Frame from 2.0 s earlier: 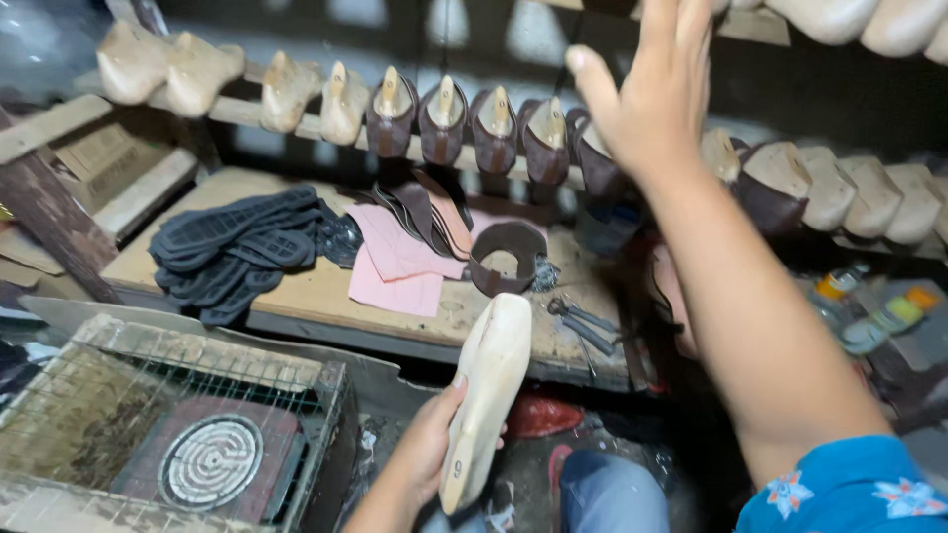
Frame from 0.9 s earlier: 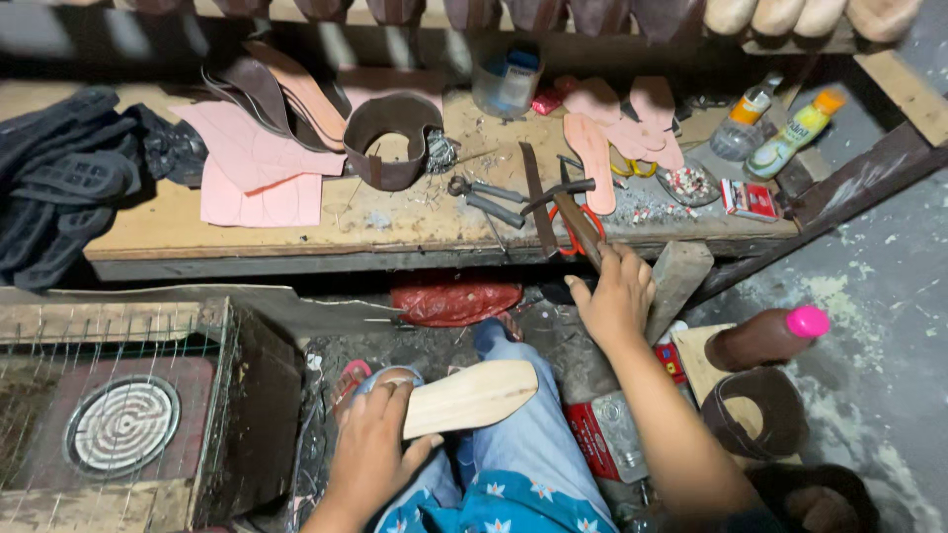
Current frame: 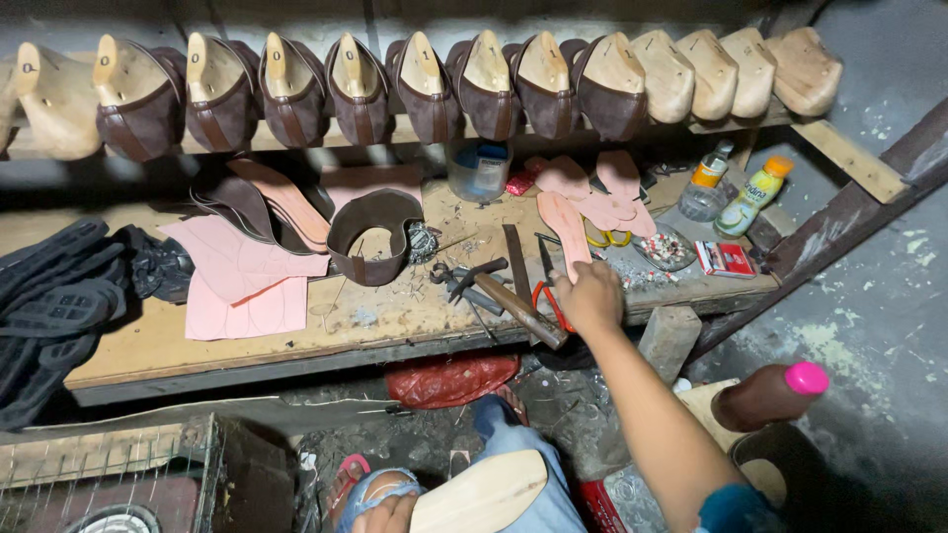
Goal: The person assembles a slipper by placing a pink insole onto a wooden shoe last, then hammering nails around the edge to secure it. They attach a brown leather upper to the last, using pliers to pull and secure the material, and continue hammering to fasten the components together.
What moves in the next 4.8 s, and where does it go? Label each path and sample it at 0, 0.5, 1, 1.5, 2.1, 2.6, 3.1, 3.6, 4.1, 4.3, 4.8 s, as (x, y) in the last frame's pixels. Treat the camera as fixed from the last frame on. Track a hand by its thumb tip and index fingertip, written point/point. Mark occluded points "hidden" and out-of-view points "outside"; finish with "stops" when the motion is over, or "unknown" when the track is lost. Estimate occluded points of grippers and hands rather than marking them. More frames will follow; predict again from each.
wooden shoe last: (477, 496) (472, 496) (477, 495) (485, 517) (463, 513) outside outside stops
pink and brown insole: (564, 231) (562, 220) (430, 380) (434, 429) (445, 423) (437, 424) (405, 455) (323, 486) (370, 473) (381, 494) (380, 508)
wooden-handled hammer: (512, 303) (512, 303) (512, 303) (512, 303) (512, 303) (512, 303) (512, 303) (514, 274) (519, 442) (527, 455) (521, 479)
left hand: (436, 483)/(427, 456) (429, 492)/(421, 467) (455, 522)/(413, 435) outside/(438, 489) (425, 529)/(421, 503) outside/(440, 512) (382, 469)/(390, 414) (264, 438)/(280, 422) (346, 440)/(360, 426) (339, 451)/(365, 438) (363, 502)/(371, 479)
right hand: (549, 272)/(572, 265) (568, 242)/(591, 238) (498, 403)/(503, 387) (495, 435)/(499, 425) (473, 426)/(483, 420) (487, 431)/(493, 423) (472, 366)/(475, 348) (515, 299)/(518, 285) (512, 452)/(492, 442) (516, 467)/(491, 445) (534, 491)/(505, 474)

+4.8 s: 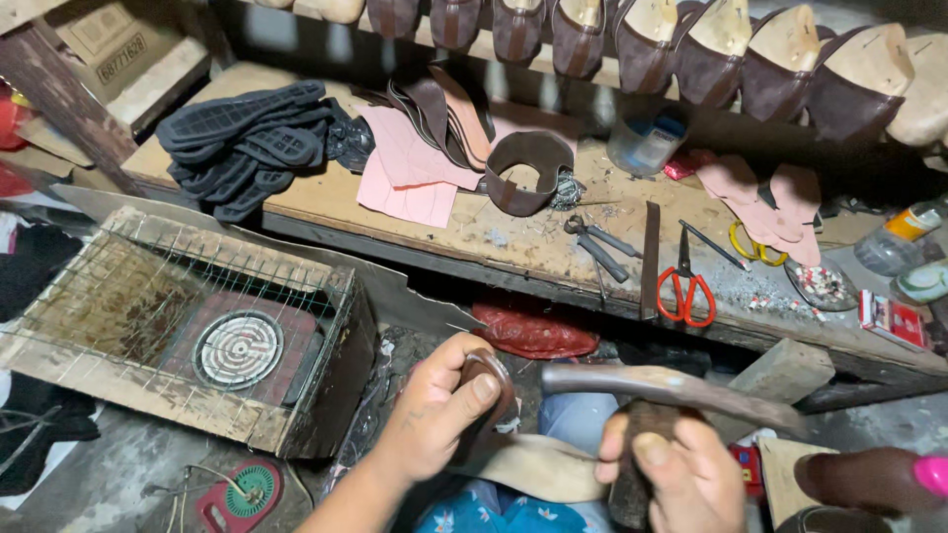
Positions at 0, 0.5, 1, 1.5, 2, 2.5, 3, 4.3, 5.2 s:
pink and brown insole: (489, 403) (486, 412) (392, 273) (429, 298) (458, 297) (461, 357) (482, 431) (342, 272) (461, 321)
wooden-handled hammer: (649, 422) (641, 408) (662, 403) (598, 414) (598, 419) (590, 421) (624, 411) (616, 397) (616, 271)
left hand: (498, 383)/(501, 372) (518, 440)/(510, 420) (363, 287)/(345, 276) (453, 343)/(460, 335) (479, 371)/(487, 352) (474, 366)/(477, 349) (464, 364)/(478, 359) (423, 324)/(425, 304) (503, 398)/(504, 384)
right hand: (647, 442)/(615, 421) (652, 423)/(626, 415) (654, 411)/(629, 383) (587, 425)/(577, 403) (598, 431)/(587, 407) (549, 450)/(568, 410) (624, 423)/(600, 404) (612, 408)/(596, 380) (612, 287)/(624, 260)

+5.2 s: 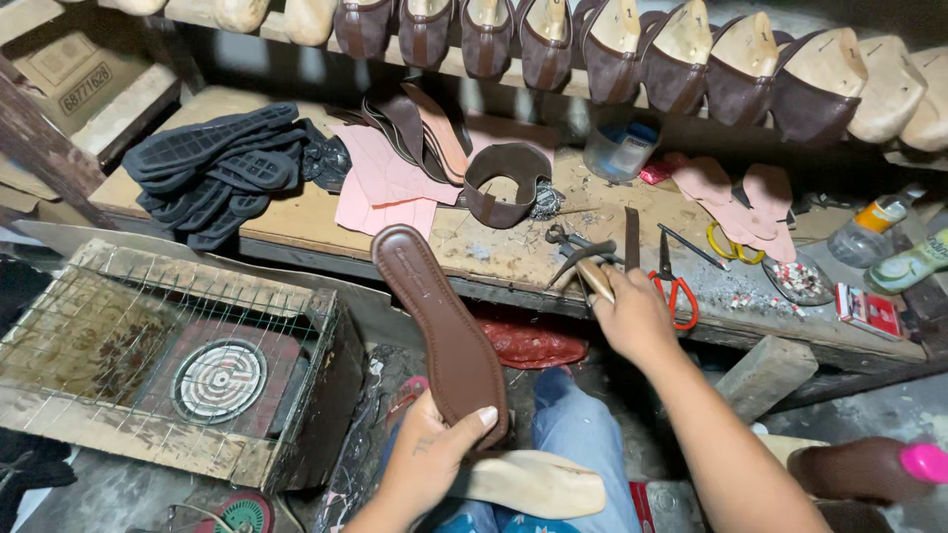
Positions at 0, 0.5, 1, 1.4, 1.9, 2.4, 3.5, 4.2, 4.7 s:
wooden shoe last: (527, 484) (527, 484) (530, 473) (511, 450) (453, 444) (448, 456) (500, 413) (523, 436) (519, 427)
pink and brown insole: (443, 338) (481, 361) (611, 393) (555, 409) (528, 432) (504, 431) (512, 431) (498, 465) (498, 455)
wooden-handled hammer: (595, 278) (617, 259) (633, 285) stops
left hand: (489, 414)/(490, 399) (504, 442)/(507, 416) (489, 511)/(477, 432) (476, 416)/(467, 406) (467, 438)/(473, 393) (466, 451)/(471, 389) (439, 427)/(450, 407) (416, 472)/(424, 439) (424, 455)/(429, 430)
right hand: (593, 294)/(603, 266) (606, 263)/(623, 246) (612, 366)/(592, 355) (574, 444)/(559, 401) (525, 476)/(519, 403) (498, 479)/(489, 407) (599, 421)/(601, 401) (591, 465)/(589, 445) (595, 453)/(595, 443)

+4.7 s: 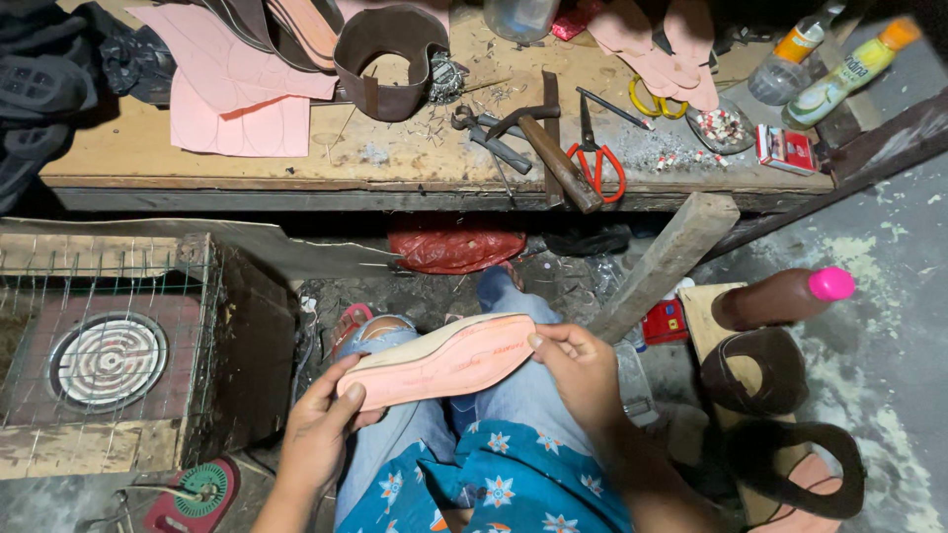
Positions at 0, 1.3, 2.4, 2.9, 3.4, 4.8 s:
wooden shoe last: (427, 346) (424, 356) (441, 361) (435, 363) (457, 333) (451, 331)
pink and brown insole: (440, 366) (443, 340) (450, 351) (449, 354) (466, 351) (463, 347)
left hand: (360, 385)/(362, 357) (412, 363)/(400, 310) (416, 389)/(406, 336) stops
right hand: (536, 342)/(536, 332) (446, 372)/(439, 322) (451, 389)/(443, 334) (447, 394)/(439, 336) (430, 149)/(427, 141) (423, 150)/(422, 145)

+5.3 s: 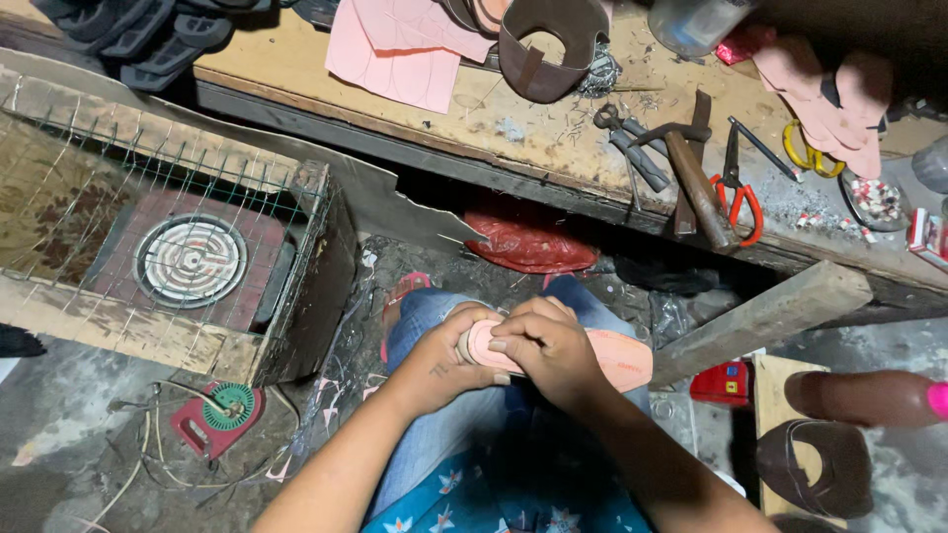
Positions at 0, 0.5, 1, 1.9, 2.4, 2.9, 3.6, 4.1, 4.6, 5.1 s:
wooden shoe last: (541, 360) (537, 364) (550, 337) (541, 363) (544, 358) (545, 363) (550, 364) (547, 362) (554, 364) (548, 358)
pink and brown insole: (570, 352) (574, 356) (560, 359) (557, 359) (559, 355) (581, 356) (588, 361) (588, 361) (592, 364) (558, 361)
right hand: (502, 344)/(504, 335) (508, 339)/(512, 330) (606, 140)/(601, 132) (564, 126)/(567, 123) (597, 134)/(595, 126) (506, 340)/(500, 326) (496, 339)/(497, 333) (494, 337)/(496, 332) (482, 347)/(489, 344) (597, 256)/(612, 234)

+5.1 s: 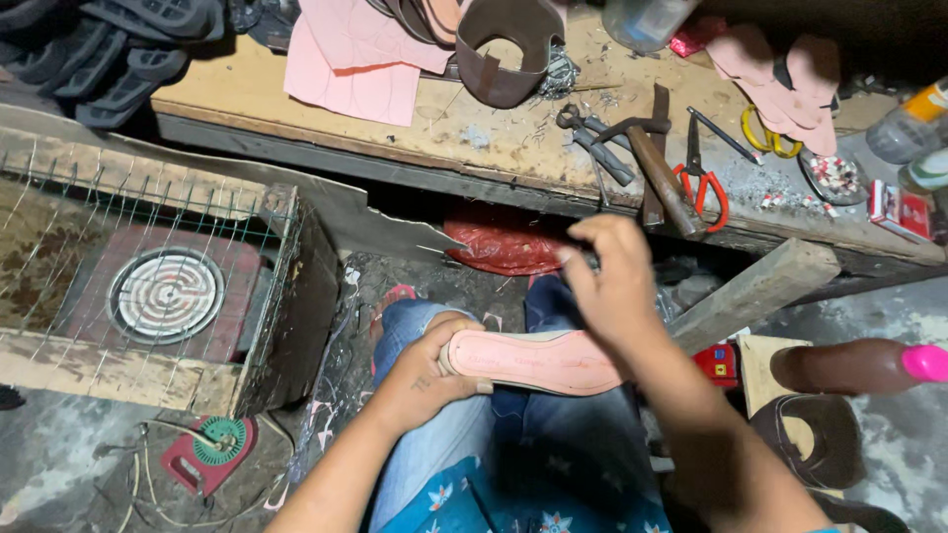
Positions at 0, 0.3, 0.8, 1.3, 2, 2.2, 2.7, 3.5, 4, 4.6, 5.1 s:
wooden shoe last: (526, 358) (535, 354) (516, 358) (516, 359) (521, 358) (551, 364) (489, 256) (411, 300) (394, 272) (368, 264) (380, 263)
pink and brown insole: (536, 360) (542, 359) (534, 353) (533, 352) (529, 354) (555, 359) (438, 197) (431, 351) (419, 313) (398, 300) (404, 306)
wooden-handled hammer: (661, 178) (649, 160) (537, 344) (591, 393) (584, 397) (618, 472) (668, 308) (663, 165) (535, 348) (477, 372) (520, 351)
left hand: (489, 391)/(485, 334) (491, 388)/(488, 329) (486, 387)/(483, 329) (484, 387)/(482, 330) (480, 386)/(474, 326) (501, 404)/(500, 334) (493, 244)/(512, 233) (364, 248)/(419, 246) (341, 242)/(391, 225) (312, 235)/(364, 214) (319, 239)/(369, 217)
right hand: (564, 253)/(577, 230) (640, 186)/(671, 150) (555, 384)/(552, 351) (537, 426)/(543, 396) (593, 452)/(590, 418) (634, 519)/(627, 487) (664, 360)/(679, 316) (645, 210)/(676, 167) (535, 368)/(517, 362) (478, 384)/(467, 387) (504, 378)/(501, 372)

